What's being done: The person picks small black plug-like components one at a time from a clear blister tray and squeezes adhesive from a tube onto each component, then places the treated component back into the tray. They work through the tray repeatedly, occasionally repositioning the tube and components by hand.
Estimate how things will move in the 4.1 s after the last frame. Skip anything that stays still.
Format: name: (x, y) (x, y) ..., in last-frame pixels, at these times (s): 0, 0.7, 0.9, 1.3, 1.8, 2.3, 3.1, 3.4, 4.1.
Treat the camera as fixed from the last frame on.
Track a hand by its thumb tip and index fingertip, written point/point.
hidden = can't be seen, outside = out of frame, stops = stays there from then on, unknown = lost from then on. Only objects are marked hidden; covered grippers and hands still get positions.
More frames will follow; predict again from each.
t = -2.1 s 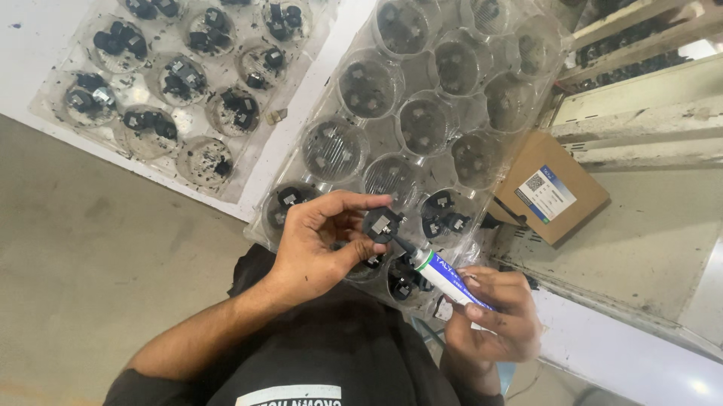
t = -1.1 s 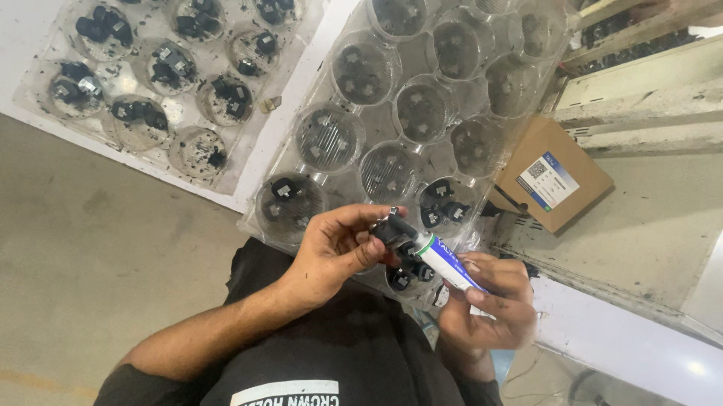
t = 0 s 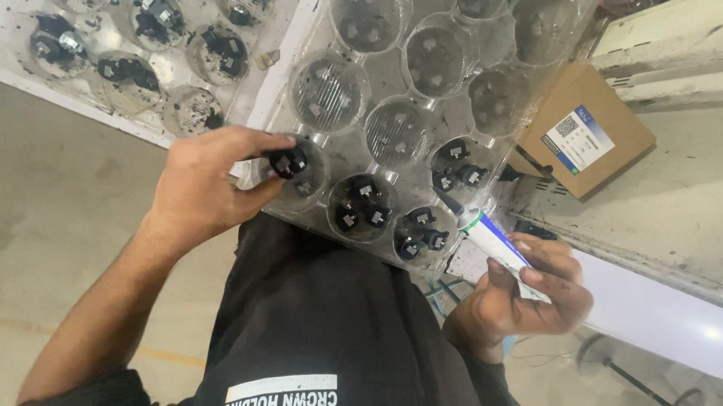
blue and white adhesive tube: (495, 245) (504, 261) (503, 260) (488, 253) (457, 239) (426, 255) (420, 248) stops
small black plug-like component: (288, 161) (292, 193) stops
small black plug-like component: (212, 118) (212, 118) (212, 118) (192, 104) (162, 82) (337, 184) (350, 184) (350, 182) (353, 178)
left hand: (278, 174)/(288, 143) (266, 179)/(286, 147) (205, 81)/(200, 64) (228, 124)/(216, 113) (182, 102)/(146, 84) (337, 201)/(343, 157) (342, 208)/(355, 160) (344, 207)/(355, 156) (348, 203)/(359, 155)
right hand: (502, 247)/(542, 274) (511, 268)/(545, 295) (508, 265)/(543, 292) (494, 263)/(529, 290) (466, 256)/(501, 255) (431, 263)/(467, 288) (430, 259)/(447, 279) (433, 257)/(446, 276) (437, 265)/(447, 273)

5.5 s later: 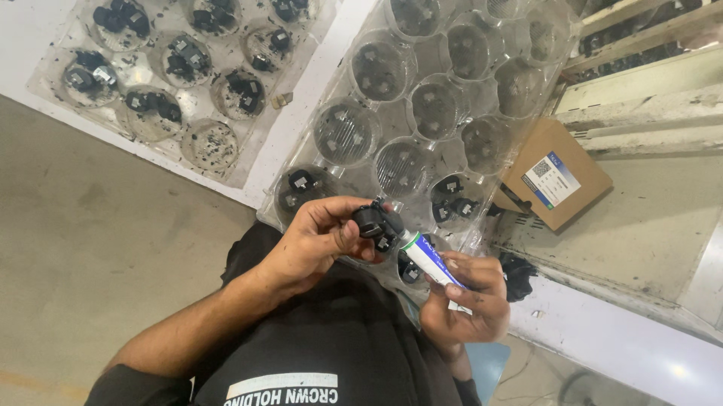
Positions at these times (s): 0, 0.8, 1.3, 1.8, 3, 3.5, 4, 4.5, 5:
blue and white adhesive tube: (430, 262) (455, 258) (469, 245) (433, 249) (339, 245) (347, 257) (354, 269) (355, 266) (356, 263)
small black plug-like component: (369, 221) (327, 202) (324, 209) stops
small black plug-like component: (238, 85) (238, 85) (238, 85) (238, 85) (234, 89) (280, 163) (291, 190) (301, 192) (303, 188)
left hand: (353, 227)/(380, 210) (327, 211)/(322, 193) (250, 139)/(230, 113) (242, 102)/(242, 78) (240, 102)/(227, 76) (289, 188)/(296, 146) (291, 208)/(310, 172) (293, 213)/(316, 176) (297, 211)/(319, 171)
right hand: (435, 264)/(456, 283) (451, 265)/(481, 284) (469, 257)/(498, 274) (432, 259)/(465, 273) (319, 262)/(319, 275) (353, 266)/(363, 287) (358, 285)/(373, 299) (357, 288)/(369, 292) (358, 287)/(371, 291)

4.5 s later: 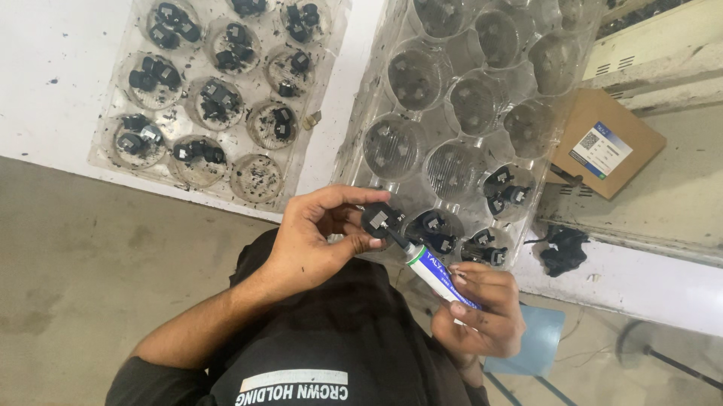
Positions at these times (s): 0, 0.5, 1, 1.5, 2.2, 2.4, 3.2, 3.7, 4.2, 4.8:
blue and white adhesive tube: (435, 275) (435, 272) (439, 267) (443, 265) (440, 257) (481, 267) (524, 314) (630, 373) (592, 357) (578, 322)
small black plug-like component: (380, 220) (378, 214) (382, 216) (390, 225) (383, 217) (372, 155) (382, 146) stops
crumpled black rag: (563, 249) (563, 249) (563, 249) (563, 249) (563, 249) (563, 249) (563, 249) (563, 249) (554, 261) (559, 283)
left hand: (368, 237)/(384, 199) (370, 234)/(385, 193) (381, 236)/(389, 195) (381, 239)/(396, 209) (372, 227)/(388, 204) (377, 175)/(376, 139) (387, 176)/(383, 138) (558, 343)/(574, 327) (552, 249)/(568, 243) (557, 276)/(568, 272)
right hand: (440, 295)/(458, 300) (441, 294)/(459, 298) (446, 283)/(469, 293) (445, 270)/(468, 290) (445, 268)/(467, 282) (473, 272)/(503, 298) (517, 322)/(539, 341) (625, 376)/(645, 396) (587, 363)/(605, 371) (575, 341)/(579, 333)

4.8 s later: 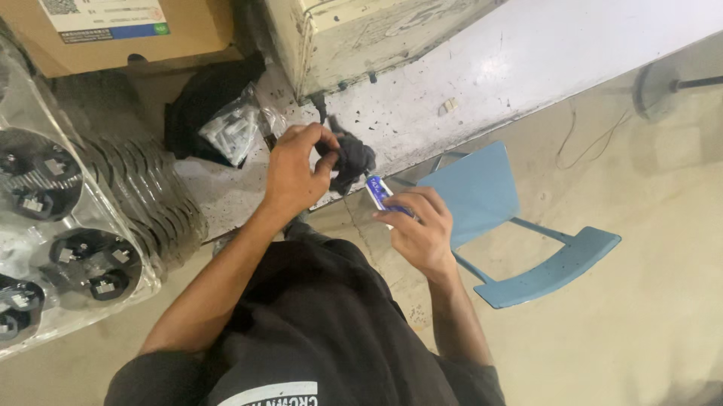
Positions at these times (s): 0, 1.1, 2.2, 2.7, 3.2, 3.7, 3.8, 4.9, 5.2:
blue and white adhesive tube: (382, 197) (353, 215) (344, 182) (258, 176) (142, 196) (26, 236) (19, 243) outside outside
crumpled black rag: (349, 159) (319, 179) (298, 120) stops
left hand: (333, 154)/(331, 144) (321, 196)/(315, 182) (198, 256)/(159, 192) (2, 322)/outside outside outside outside outside outside
right hand: (397, 220)/(381, 214) (358, 230)/(362, 240) (355, 195)/(376, 191) (271, 186)/(294, 178) (145, 207)/(176, 207) (26, 258)/(55, 252) (19, 259)/(42, 260) outside outside

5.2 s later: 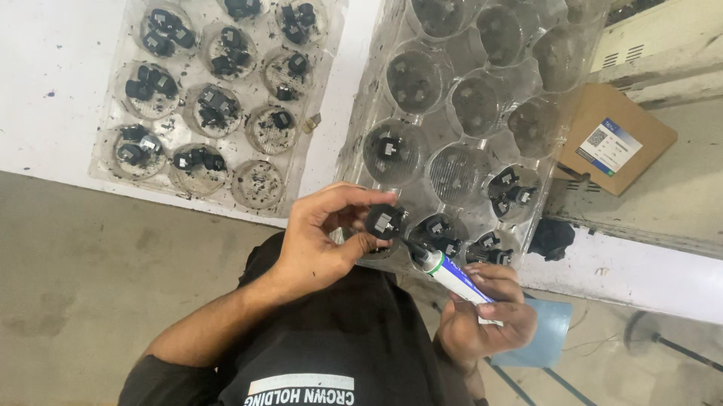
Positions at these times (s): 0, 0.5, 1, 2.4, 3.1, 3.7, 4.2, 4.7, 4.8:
blue and white adhesive tube: (454, 280) (441, 274) (444, 269) (453, 260) (499, 261) (544, 303) (642, 366) (583, 321) (568, 313)
small black plug-like component: (384, 221) (382, 222) (383, 215) (394, 221) (387, 176) (397, 177) hidden hidden hidden
left hand: (375, 238)/(389, 200) (356, 238)/(388, 201) (363, 234)/(390, 192) (383, 234)/(399, 207) (385, 191)/(390, 156) (382, 182)/(398, 171) (472, 232)/(500, 212) (560, 266)/(565, 264) (563, 261)/(579, 259)
right hand: (453, 285)/(488, 305) (445, 278)/(463, 297) (449, 270)/(467, 291) (454, 260)/(476, 283) (495, 264)/(528, 287) (541, 307)/(560, 336) (641, 371)/(658, 395) (579, 322)/(594, 332) (565, 314)/(577, 323)

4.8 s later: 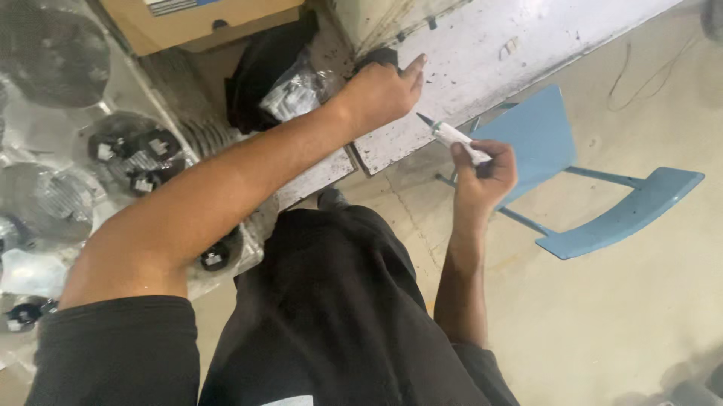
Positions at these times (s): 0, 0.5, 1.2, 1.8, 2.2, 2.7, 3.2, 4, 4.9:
blue and white adhesive tube: (459, 142) (438, 130) (422, 119) (436, 115) (442, 119) (362, 114) (303, 112) (215, 183) (213, 203)
crumpled black rag: (378, 64) (391, 98) (388, 103) (376, 100) (373, 112) (335, 113) stops
left hand: (402, 89)/(422, 68) (381, 103)/(385, 91) (395, 115)/(372, 99) (364, 86)/(353, 70) (377, 125)/(363, 94) (217, 298)/(213, 189) outside outside outside
right hand: (458, 146)/(475, 146) (439, 131)/(454, 130) (423, 123)/(442, 117) (443, 115)/(456, 109) (453, 123)/(464, 112) (381, 118)/(391, 100) (317, 118)/(326, 102) (227, 188)/(231, 176) (226, 211)/(235, 195)

